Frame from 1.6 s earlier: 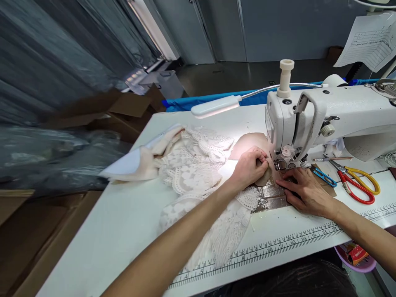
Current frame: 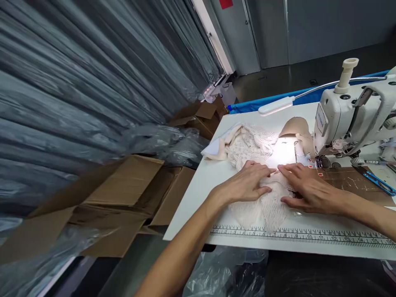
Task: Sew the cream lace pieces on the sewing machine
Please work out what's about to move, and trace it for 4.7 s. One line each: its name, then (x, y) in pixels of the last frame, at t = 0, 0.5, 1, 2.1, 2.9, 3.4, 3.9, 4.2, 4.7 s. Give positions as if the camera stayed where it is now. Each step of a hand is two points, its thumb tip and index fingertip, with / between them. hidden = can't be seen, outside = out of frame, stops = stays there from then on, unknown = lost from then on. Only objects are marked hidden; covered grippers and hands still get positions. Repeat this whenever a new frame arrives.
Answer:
red and yellow handled scissors: outside outside outside outside outside outside outside (382, 231) (369, 232)
stack of cream lace pieces: (263, 202) (307, 213) (325, 214) (359, 211) (355, 209) (355, 209) (354, 210) (350, 210) (350, 210)
left hand: (271, 189)/(276, 177) (290, 205)/(298, 183) (312, 196)/(315, 177) (341, 201)/(350, 191) (339, 199)/(331, 199) stops
right hand: (283, 199)/(274, 170) (316, 194)/(307, 191) (330, 182)/(321, 172) (349, 199)/(342, 200) (394, 186)/(388, 180) outside outside/(392, 210) (379, 227)/(376, 216) (372, 230)/(373, 224)

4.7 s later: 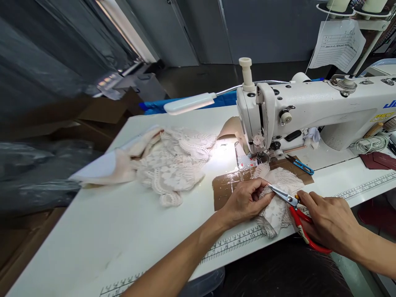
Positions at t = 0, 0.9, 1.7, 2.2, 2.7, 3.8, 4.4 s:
red and yellow handled scissors: (299, 213) (339, 173) (334, 179) stops
stack of cream lace pieces: (277, 200) (273, 208) (232, 234) (197, 256) (215, 226) (239, 215) (237, 226)
left hand: (271, 193)/(270, 192) (259, 196)/(261, 175) unknown
right hand: (300, 210)/(300, 205) (301, 162)/(292, 158) (242, 247)/(239, 251) (234, 217)/(231, 213) (239, 197)/(234, 196) (268, 213)/(262, 215) (264, 214)/(256, 212)

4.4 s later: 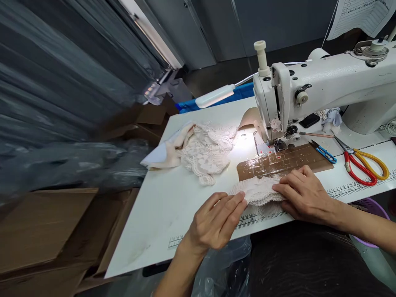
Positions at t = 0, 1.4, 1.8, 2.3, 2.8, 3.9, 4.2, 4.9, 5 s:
stack of cream lace pieces: (260, 194) (246, 207) (221, 188) (208, 191) stops
stack of cream lace pieces: (205, 157) (205, 157) (205, 157) (204, 152) (218, 174) (284, 189) (283, 192) (294, 192) (295, 192)
left hand: (240, 205)/(247, 204) (207, 199)/(207, 191) (187, 181)/(180, 174) (181, 161)/(193, 151) (216, 160)/(198, 182) (261, 186)/(267, 169) (276, 190)/(286, 184) (299, 188)/(301, 176) (298, 188)/(300, 175)
right hand: (282, 192)/(276, 190) (263, 186)/(259, 189) (231, 164)/(230, 159) (235, 156)/(227, 149) (215, 181)/(194, 128) (290, 159)/(284, 154) (294, 161)/(289, 159) (303, 182)/(300, 186) (303, 183)/(301, 186)

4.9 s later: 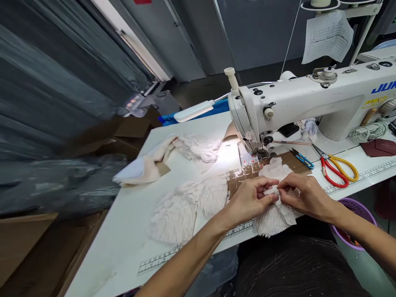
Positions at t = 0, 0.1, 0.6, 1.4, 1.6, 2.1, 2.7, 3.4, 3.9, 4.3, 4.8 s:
red and yellow handled scissors: (334, 167) (334, 167) (334, 167) (334, 167) (334, 167) (334, 167) (334, 167) (334, 167) (329, 169) (329, 164) (340, 184)
left hand: (278, 196)/(281, 184) (277, 196)/(280, 184) (283, 195)/(280, 183) (281, 193)/(279, 183) (281, 193)/(280, 185) (283, 191)/(282, 189) (286, 202)/(285, 188) (277, 198)/(278, 199) (277, 195)/(277, 197) (275, 193)/(276, 194) (277, 194)/(278, 194)
right hand: (281, 190)/(279, 194) (281, 191)/(280, 194) (277, 187)/(281, 188) (278, 191)/(283, 183) (277, 193)/(285, 185) (284, 193)/(281, 195) (286, 196)/(284, 200) (285, 191)/(285, 195) (318, 165)/(312, 164) (324, 162)/(325, 160) (330, 180)/(328, 162)

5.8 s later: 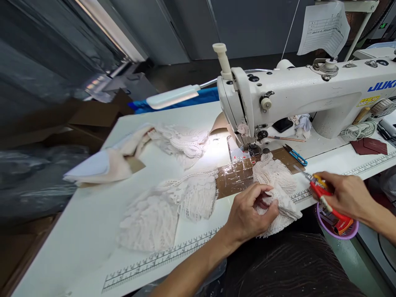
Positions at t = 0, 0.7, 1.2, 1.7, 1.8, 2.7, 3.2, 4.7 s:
red and yellow handled scissors: (324, 194) (327, 168) stops
stack of cream lace pieces: (274, 195) (247, 201) (243, 199) (232, 212) (232, 212) (239, 201) (245, 200) (251, 208)
left hand: (272, 199)/(273, 193) (221, 199)/(213, 182) (212, 205)/(219, 195) (213, 217)/(222, 212) (214, 218)/(223, 212) (206, 203)/(205, 197) (262, 168)/(255, 167) (262, 185)/(264, 187)
right hand: (313, 187)/(315, 178) (275, 179)/(272, 180) (266, 203)/(270, 209) (221, 202)/(217, 206) (222, 202)/(220, 205) (237, 267)/(248, 253) (273, 168)/(266, 166) (269, 182)/(265, 186)

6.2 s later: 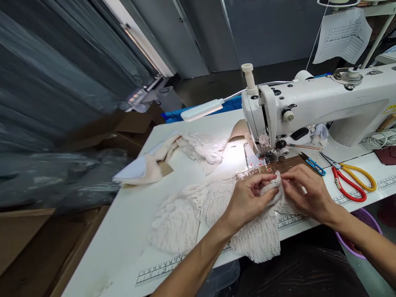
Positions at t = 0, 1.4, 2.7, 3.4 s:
stack of cream lace pieces: (263, 216) (275, 216) (267, 220) (273, 218)
left hand: (277, 189)/(278, 178) (285, 192)/(281, 181) (277, 189)/(284, 182) (279, 185)/(275, 187)
right hand: (284, 180)/(279, 178) (276, 188)/(279, 186) (281, 184)/(282, 189) (341, 177)/(338, 167)

